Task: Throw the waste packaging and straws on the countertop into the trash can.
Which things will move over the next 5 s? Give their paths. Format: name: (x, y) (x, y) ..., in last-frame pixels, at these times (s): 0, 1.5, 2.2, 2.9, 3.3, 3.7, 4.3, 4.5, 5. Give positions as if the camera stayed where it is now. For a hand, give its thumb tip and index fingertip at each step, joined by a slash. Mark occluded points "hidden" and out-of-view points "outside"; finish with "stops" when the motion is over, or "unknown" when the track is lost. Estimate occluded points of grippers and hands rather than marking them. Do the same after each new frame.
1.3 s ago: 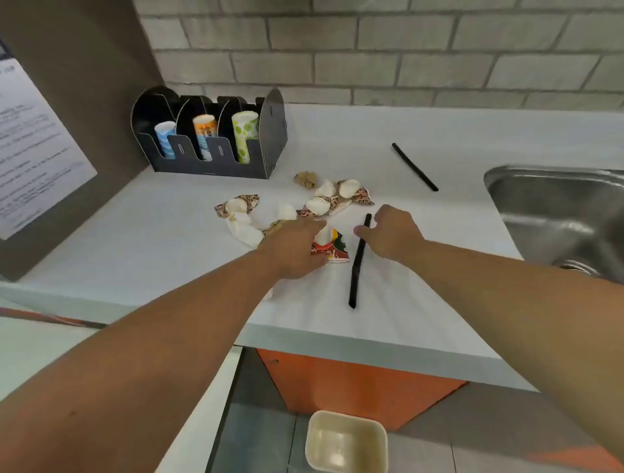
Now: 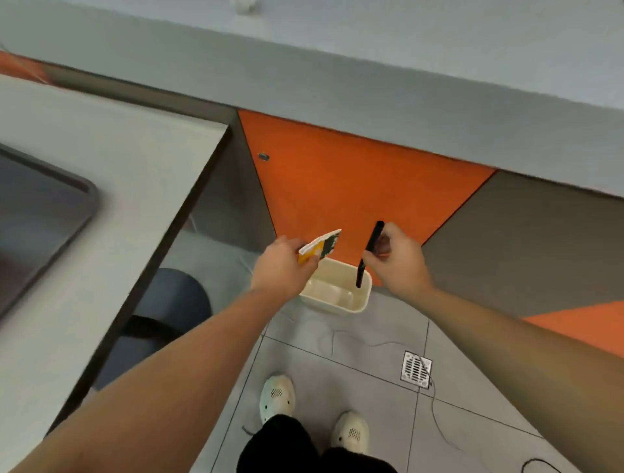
colourful snack packet: (321, 246) (315, 291) stops
bent black straw: (369, 254) (331, 290) stops
straight black straw: outside outside outside outside outside outside (344, 246) (343, 270) (327, 291)
crushed brown-patterned paper cup: outside outside outside outside outside outside (305, 254) (317, 272) (321, 297)
left hand: (318, 252)/(310, 252) (325, 119)/(318, 115) outside outside outside outside (316, 258)/(300, 235) (325, 279)/(311, 258) (327, 293)/(319, 271)
right hand: (365, 252)/(371, 244) (344, 171)/(348, 159) outside outside outside outside (336, 249)/(338, 248) (339, 275)/(339, 273) (345, 292)/(346, 281)

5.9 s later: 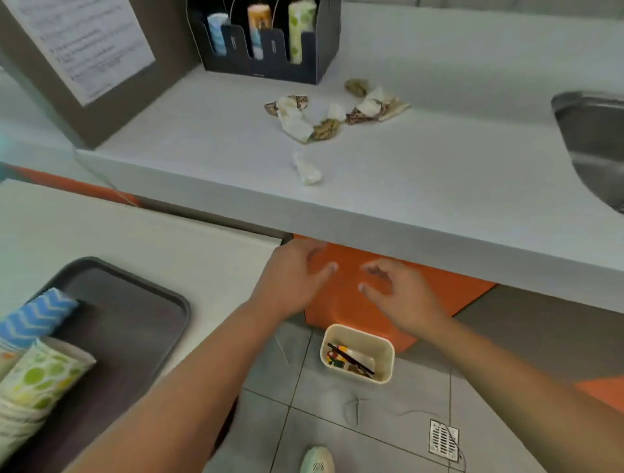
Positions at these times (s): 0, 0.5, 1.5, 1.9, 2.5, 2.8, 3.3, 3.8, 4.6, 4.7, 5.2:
crumpled white tissue: (294, 124) (294, 124) (308, 135) (308, 151) (363, 269) (363, 335) (355, 350) stops
crumpled brown paper wad: (326, 129) (326, 129) (329, 130) (350, 152) (393, 312) (403, 360) (369, 359) stops
left hand: (336, 262)/(328, 239) (334, 174)/(312, 141) (316, 131)/(307, 110) (324, 158)/(308, 138) (379, 282)/(366, 259) (374, 342)/(366, 329) (360, 358)/(353, 345) (360, 347)/(354, 332) (393, 249)/(381, 218) (381, 217)/(367, 185) (314, 107)/(299, 81)
right hand: (359, 284)/(357, 267) (343, 159)/(348, 143) (327, 128)/(322, 121) (343, 154)/(340, 144) (380, 318)/(381, 304) (392, 363)/(395, 354) (369, 365)/(367, 357) (371, 360)/(370, 345) (418, 270)/(412, 243) (412, 237)/(407, 209) (351, 117)/(364, 102)

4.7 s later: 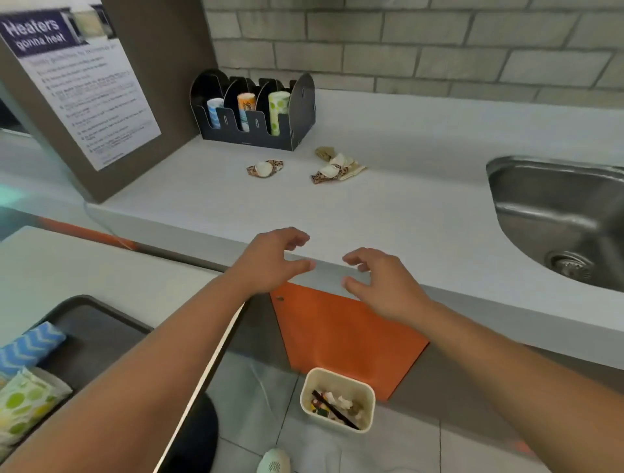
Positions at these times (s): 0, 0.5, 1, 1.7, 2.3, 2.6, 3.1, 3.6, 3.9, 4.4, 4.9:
flattened brown-patterned paper cup: (264, 169) (264, 169) (277, 170) (298, 198) (296, 244) (288, 259) (289, 346) (322, 388) (321, 406) stops
crushed patterned cup with white wrapper: (336, 171) (336, 171) (326, 175) (334, 210) (335, 253) (331, 259) (323, 363) (338, 393) (344, 402) (352, 417) (352, 417)
left hand: (316, 261)/(310, 235) (280, 172)/(270, 151) (283, 170)/(280, 160) (307, 197)/(302, 185) (307, 244)/(302, 230) (300, 259)/(295, 244) (297, 346)/(294, 334) (320, 377)/(321, 375) (328, 390)/(324, 377) (318, 364)/(315, 350) (298, 260)/(298, 240)
right hand: (342, 278)/(342, 255) (308, 180)/(322, 168) (310, 178)/(319, 169) (323, 211)/(325, 205) (319, 256)/(327, 247) (313, 265)/(323, 254) (305, 367)/(315, 359) (327, 397)/(334, 393) (334, 408)/(339, 386) (323, 382)/(327, 365) (314, 272)/(317, 259)

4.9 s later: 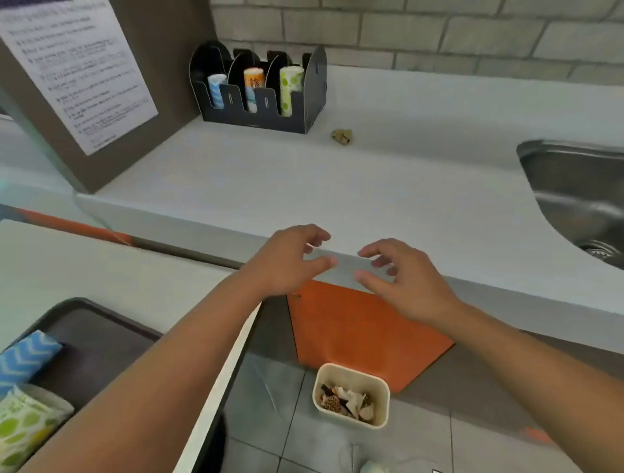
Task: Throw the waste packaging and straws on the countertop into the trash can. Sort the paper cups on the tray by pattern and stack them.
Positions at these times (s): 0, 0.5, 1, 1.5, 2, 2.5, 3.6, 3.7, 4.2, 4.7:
crumpled brown paper ball: (341, 137) (341, 137) (332, 141) (323, 209) (329, 361) (345, 393) hidden hidden hidden hidden
left hand: (337, 257)/(332, 233) (343, 179)/(329, 154) (345, 168)/(318, 133) (332, 216)/(329, 193) (338, 368)/(334, 353) (350, 400)/(344, 388) (358, 390)/(336, 369) (351, 394)/(326, 365) (140, 470)/(107, 429) outside
right hand: (355, 271)/(356, 255) (344, 152)/(353, 132) (330, 142)/(326, 137) (334, 212)/(339, 195) (362, 399)/(369, 371) (364, 413)/(370, 389) (375, 405)/(375, 363) (365, 405)/(361, 356) (158, 468)/(151, 393) outside

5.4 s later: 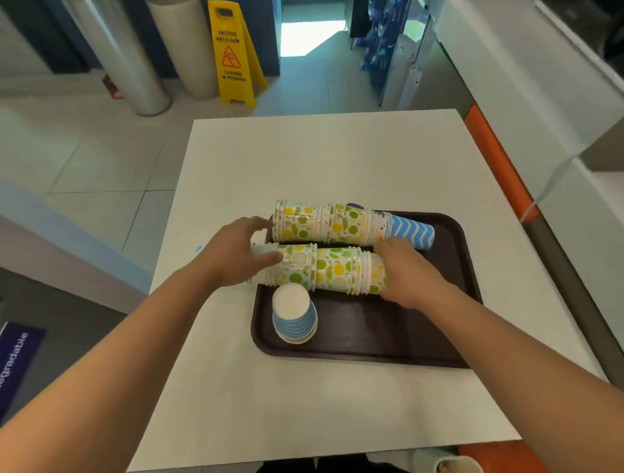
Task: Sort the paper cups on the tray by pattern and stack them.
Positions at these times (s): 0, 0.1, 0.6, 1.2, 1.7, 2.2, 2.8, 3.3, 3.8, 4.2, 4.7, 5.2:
tall stack of mostly green-dotted cups: (322, 268) (323, 268) (330, 267) (359, 251) (341, 249) (314, 242) (315, 249) (321, 251) (320, 234) (327, 220) (327, 213) (331, 217)
blue zigzag paper cups: (203, 254) (246, 252) (237, 261) (261, 211) (332, 147) (335, 136) (334, 134) (344, 119) (359, 26) outside outside outside
short stack of beach-pattern cups: (259, 264) (259, 264) (260, 261) (296, 226) (331, 201) (313, 189) (310, 197) (314, 189) (319, 125) (376, 39) (438, 4) (442, 114)
left hand: (282, 254)/(271, 220) (271, 262)/(263, 224) (221, 282)/(233, 242) (243, 231)/(253, 175) (339, 153)/(323, 91) (355, 165)/(343, 101) (335, 230)/(324, 148) (347, 245)/(334, 192) (347, 205)/(334, 161) (352, 208)/(337, 164) (352, 199)/(337, 161) (360, 207)/(342, 167)
right hand: (377, 285)/(374, 255) (378, 284)/(376, 258) (372, 284)/(375, 253) (392, 291)/(397, 255) (340, 284)/(362, 249) (336, 282)/(353, 247) (283, 162)/(329, 108) (300, 134)/(340, 106) (308, 46)/(348, 25) outside outside (491, 2)/(518, 10)

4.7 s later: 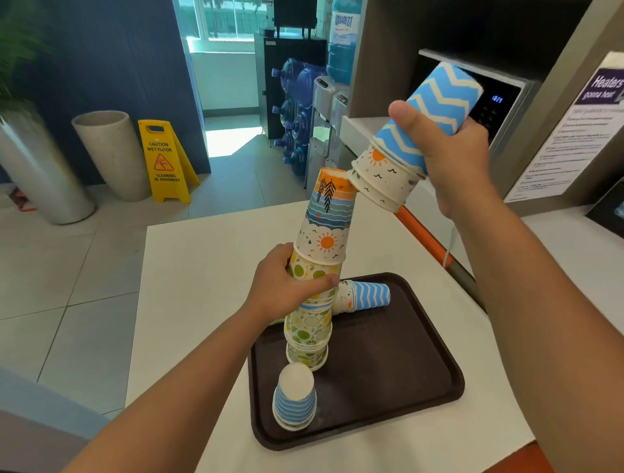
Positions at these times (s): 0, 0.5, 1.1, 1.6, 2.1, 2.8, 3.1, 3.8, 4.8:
tall stack of mostly green-dotted cups: (312, 293) (315, 295) (313, 308) stops
blue zigzag paper cups: (429, 117) (435, 171) (400, 271) (420, 291) (486, 282) (481, 264) (479, 292) (442, 356) (449, 364)
short stack of beach-pattern cups: (384, 177) (395, 224) (382, 318) (400, 337) (464, 329) (443, 328) (412, 311) (420, 314) (434, 310)
left hand: (335, 278)/(314, 251) (341, 284)/(318, 254) (338, 309)/(310, 272) (332, 302)/(285, 253) (467, 342)/(414, 292) (449, 354)/(420, 339) (416, 330)/(394, 321) (420, 335)/(394, 310) (333, 341)/(304, 340)
right hand: (399, 101)/(417, 105) (401, 163)/(413, 162) (370, 263)/(383, 254) (385, 280)/(399, 269) (439, 276)/(445, 266) (439, 263)/(448, 253) (447, 294)/(449, 283) (432, 382)/(432, 339) (313, 305)/(305, 239)

